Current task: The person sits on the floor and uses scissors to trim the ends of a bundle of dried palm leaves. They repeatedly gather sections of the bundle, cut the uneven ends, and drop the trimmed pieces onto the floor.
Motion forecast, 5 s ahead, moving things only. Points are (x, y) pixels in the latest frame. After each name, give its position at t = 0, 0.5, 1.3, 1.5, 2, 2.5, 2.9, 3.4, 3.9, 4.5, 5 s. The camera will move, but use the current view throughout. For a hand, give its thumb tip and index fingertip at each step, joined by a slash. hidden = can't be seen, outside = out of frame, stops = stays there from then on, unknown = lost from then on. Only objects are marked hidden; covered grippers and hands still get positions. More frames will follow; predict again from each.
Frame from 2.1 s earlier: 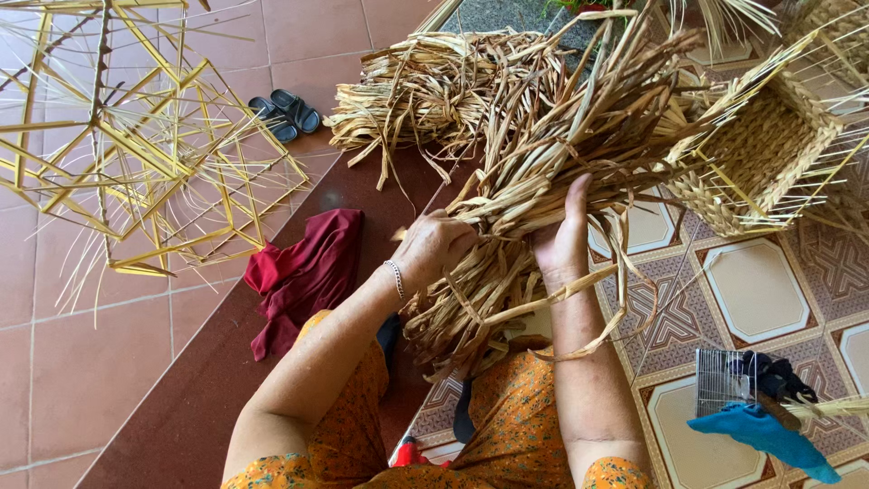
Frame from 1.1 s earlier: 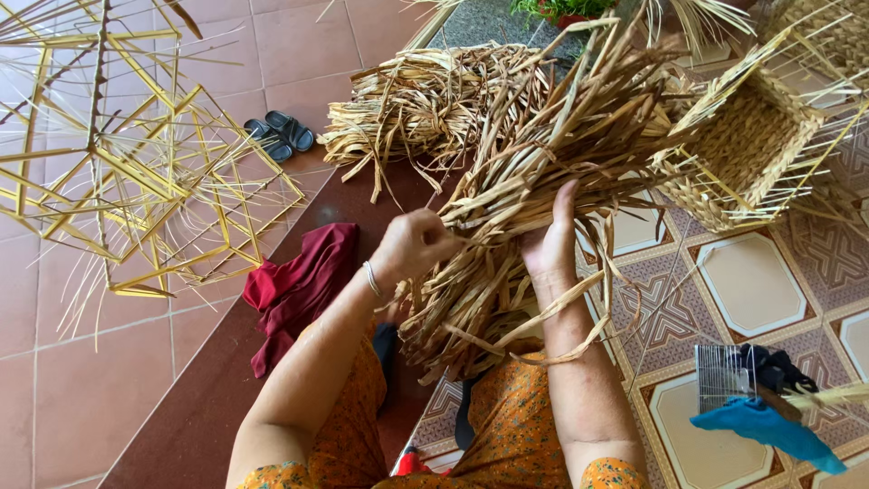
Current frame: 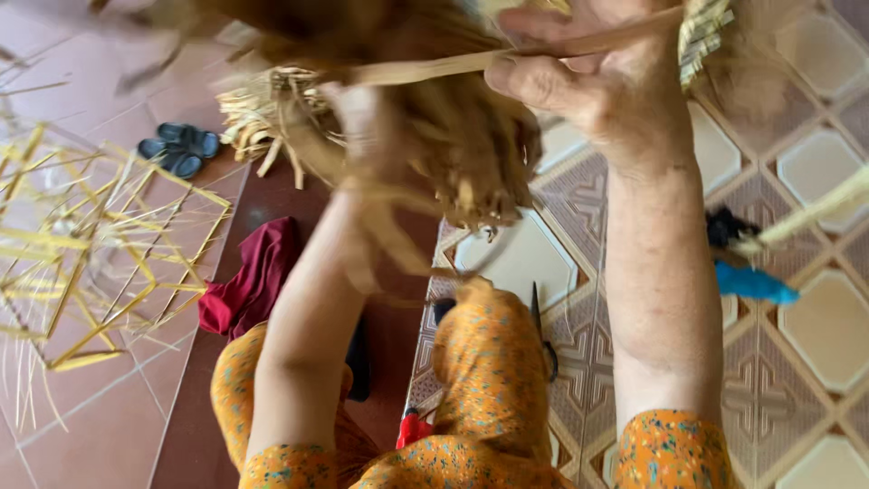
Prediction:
large tied bundle of dried leaves: (414, 95) (380, 250) (388, 256) stops
black scissors: (542, 340) (542, 340) (539, 322) (542, 319) (586, 203) (503, 237) (498, 313) (514, 370) (533, 337) (578, 292) (555, 283)
small bunch of dried leaf strips: hidden hidden hidden hidden (478, 193) (461, 251) (460, 260) (483, 292) (473, 292) (438, 262) (476, 300)
left hand: (374, 61)/(381, 29) (288, 256)/(303, 244) (430, 273)/(430, 255) (446, 268)/(449, 260) (452, 243)/(465, 238) (455, 251)/(462, 228) (466, 236)/(473, 237) (498, 274)/(505, 273) (483, 268)/(486, 270) (452, 264)/(454, 256) (479, 319)/(486, 306)
right hand: (513, 82)/(522, 6) (526, 315)/(531, 312) (523, 342)/(557, 325) (530, 317)/(530, 328) (577, 210)/(564, 196) (470, 246)/(498, 214) (504, 310)/(510, 278) (512, 354)/(522, 313) (521, 328)/(518, 326) (568, 313)/(546, 307) (520, 288)/(530, 277)

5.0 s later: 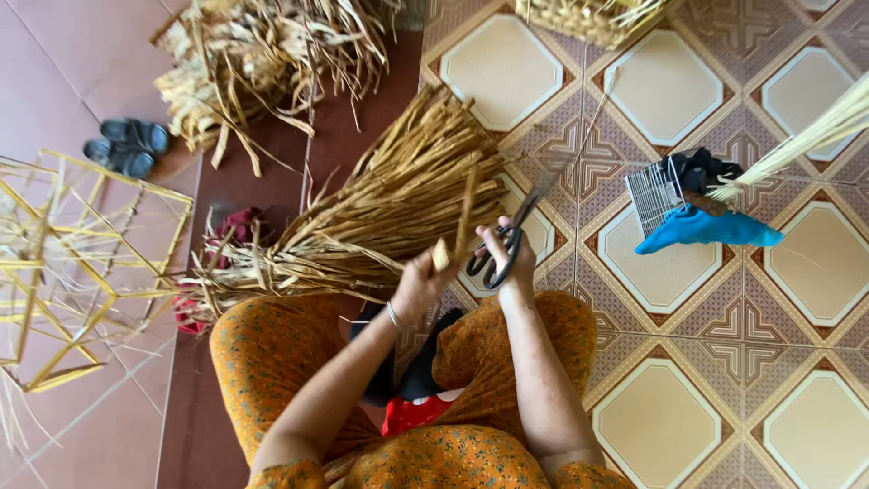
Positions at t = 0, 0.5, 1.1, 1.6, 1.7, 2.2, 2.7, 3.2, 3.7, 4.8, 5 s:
black scissors: (513, 231) (490, 259) (487, 313) (536, 296) (561, 294) (560, 298) (550, 281) (524, 228) (514, 239) (470, 296) (474, 298)
small bunch of dried leaf strips: (448, 251) (431, 266) (439, 280) (422, 256) (380, 247) (371, 226) (408, 243) (431, 261) (424, 264) (415, 260) (423, 257)
left hand: (453, 270)/(459, 256) (435, 250)/(442, 236) (460, 263)/(460, 269) (432, 233)/(438, 241) (388, 213)/(398, 217) (414, 207)/(409, 204) (439, 230)/(431, 225) (417, 268)/(423, 264) (442, 265)/(443, 251) (441, 246)/(443, 240) (450, 249)/(454, 242)
right hand: (488, 234)/(499, 221) (457, 294)/(464, 273) (479, 337)/(478, 300) (525, 306)/(511, 292) (554, 301)/(535, 288) (562, 300)/(544, 292) (538, 286)/(529, 280) (485, 239)/(507, 215) (470, 260)/(487, 228) (462, 327)/(467, 286) (467, 320)/(467, 293)

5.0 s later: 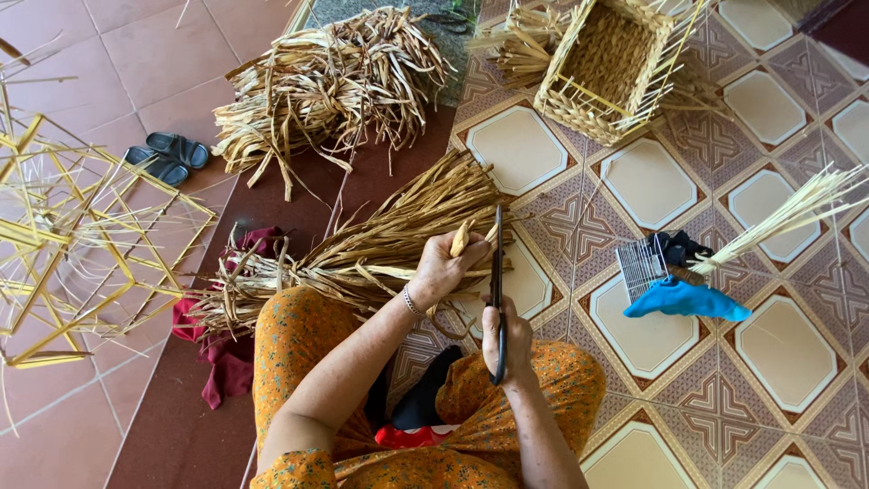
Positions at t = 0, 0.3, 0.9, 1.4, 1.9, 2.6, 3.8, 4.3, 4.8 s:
black scissors: (497, 295) (495, 300) (495, 304) (498, 301) (570, 305) (559, 310) (498, 310) (521, 310) (566, 314)
small bunch of dried leaf strips: (459, 253) (455, 259) (455, 258) (458, 263) (348, 181) (444, 290) (444, 268) (442, 273) (390, 243)
left hand: (484, 247)/(486, 245) (485, 251)/(486, 247) (485, 255)/(487, 254) (487, 265)/(489, 265) (380, 171)/(377, 166) (469, 296)/(470, 289) (481, 258)/(483, 258) (469, 262)/(476, 254) (442, 239)/(437, 231)
right hand: (492, 308)/(488, 294) (494, 317)/(484, 294) (492, 316)/(482, 306) (496, 313)/(480, 306) (586, 301)/(549, 296) (568, 308)/(536, 303) (491, 329)/(492, 297) (522, 316)/(498, 308) (573, 315)/(545, 308)

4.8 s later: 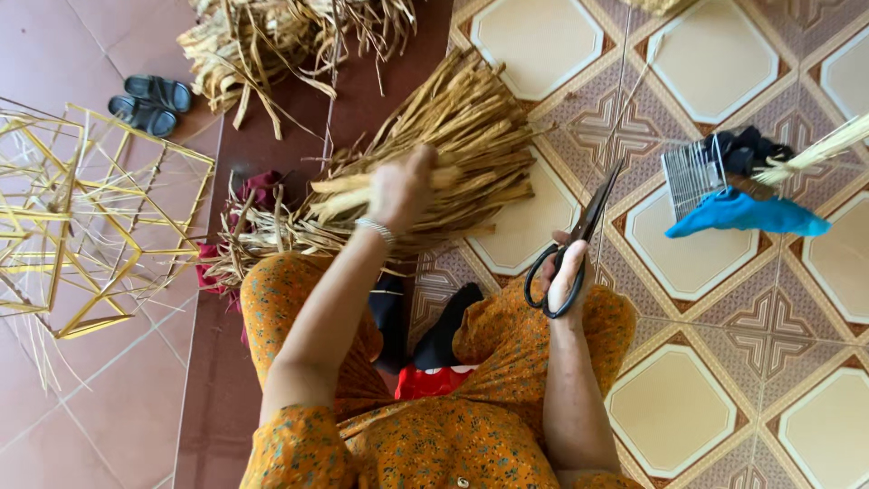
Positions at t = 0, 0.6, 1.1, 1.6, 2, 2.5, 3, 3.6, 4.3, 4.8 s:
black scissors: (577, 244) (578, 235) (520, 227) (482, 226) (443, 230) (489, 231) (447, 249) (612, 289) (560, 259) (567, 247)
small bunch of dried leaf strips: (373, 190) (452, 221) (462, 234) (407, 236) (393, 214) (390, 197) (385, 180) (435, 166) (301, 163) (290, 157)
left hand: (432, 177)/(425, 168) (461, 229)/(451, 218) (453, 262)/(445, 249) (423, 237)/(410, 217) (421, 208)/(420, 194) (422, 190)/(423, 176) (417, 171)/(418, 163) (444, 166)/(449, 144) (327, 136)/(324, 137) (245, 106)/(271, 106)
right hand: (583, 246)/(555, 239) (560, 234)/(555, 233) (494, 225)/(503, 199) (453, 228)/(467, 200) (435, 240)/(443, 200) (497, 224)/(495, 182) (462, 244)/(459, 212) (652, 261)/(589, 236) (559, 277)/(568, 244) (565, 299)/(574, 279)

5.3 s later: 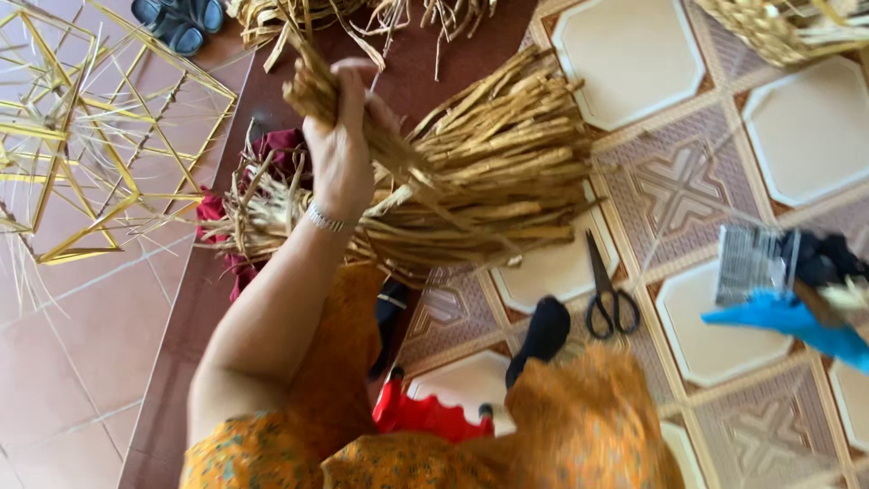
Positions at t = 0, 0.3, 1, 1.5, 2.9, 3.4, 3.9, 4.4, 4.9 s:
black scissors: (606, 289) (606, 289) (564, 265) (559, 230) (449, 180) (452, 175) (339, 344) (361, 344) (350, 346)
small bunch of dried leaf strips: (367, 129) (333, 160) (245, 216) (60, 390) (393, 254) (407, 216) (343, 275) (352, 277) (357, 267)
red plastic stool: (432, 416) (440, 400) (428, 422) stops
left hand: (348, 75)/(373, 76) (317, 113)/(330, 111) (195, 186)/(221, 172) outside (448, 232)/(454, 223) (438, 197)/(431, 182) (350, 231)/(355, 219) (362, 236)/(371, 227) (377, 231)/(376, 223)
right hand: (571, 323)/(584, 307) (582, 311)/(595, 297) (582, 282)/(593, 270) (591, 254)/(603, 242) (498, 159)/(488, 151) (493, 171)/(485, 168) (421, 288)/(405, 246) (421, 292)/(419, 253) (412, 277)/(412, 200)

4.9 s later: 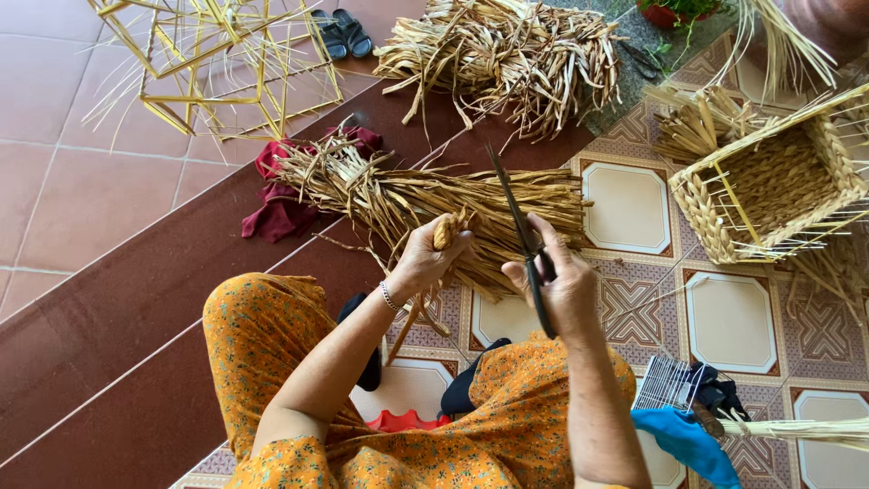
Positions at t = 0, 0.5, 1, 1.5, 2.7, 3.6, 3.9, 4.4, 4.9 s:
black scissors: (530, 251) (497, 251) (530, 206) (495, 234) (468, 254) (429, 274) (461, 250) (516, 264) (507, 302)
small bunch of dried leaf strips: (437, 255) (439, 249) (427, 217) (437, 164) (426, 91) (436, 113) (330, 194) (417, 288) (417, 316)
left hand: (471, 237)/(470, 233) (472, 237)/(470, 224) (457, 182)/(455, 183) (423, 39)/(416, 69) outside outside/(394, 17) (195, 143)/(229, 143) (237, 297)/(248, 299) (291, 370)/(284, 347)
right hand: (504, 268)/(529, 222) (482, 274)/(500, 214) (491, 248)/(511, 202) (476, 278)/(463, 247) (447, 278)/(471, 240) (434, 289)/(428, 263) (457, 249)/(450, 227) (534, 269)/(529, 259) (493, 324)/(514, 293)

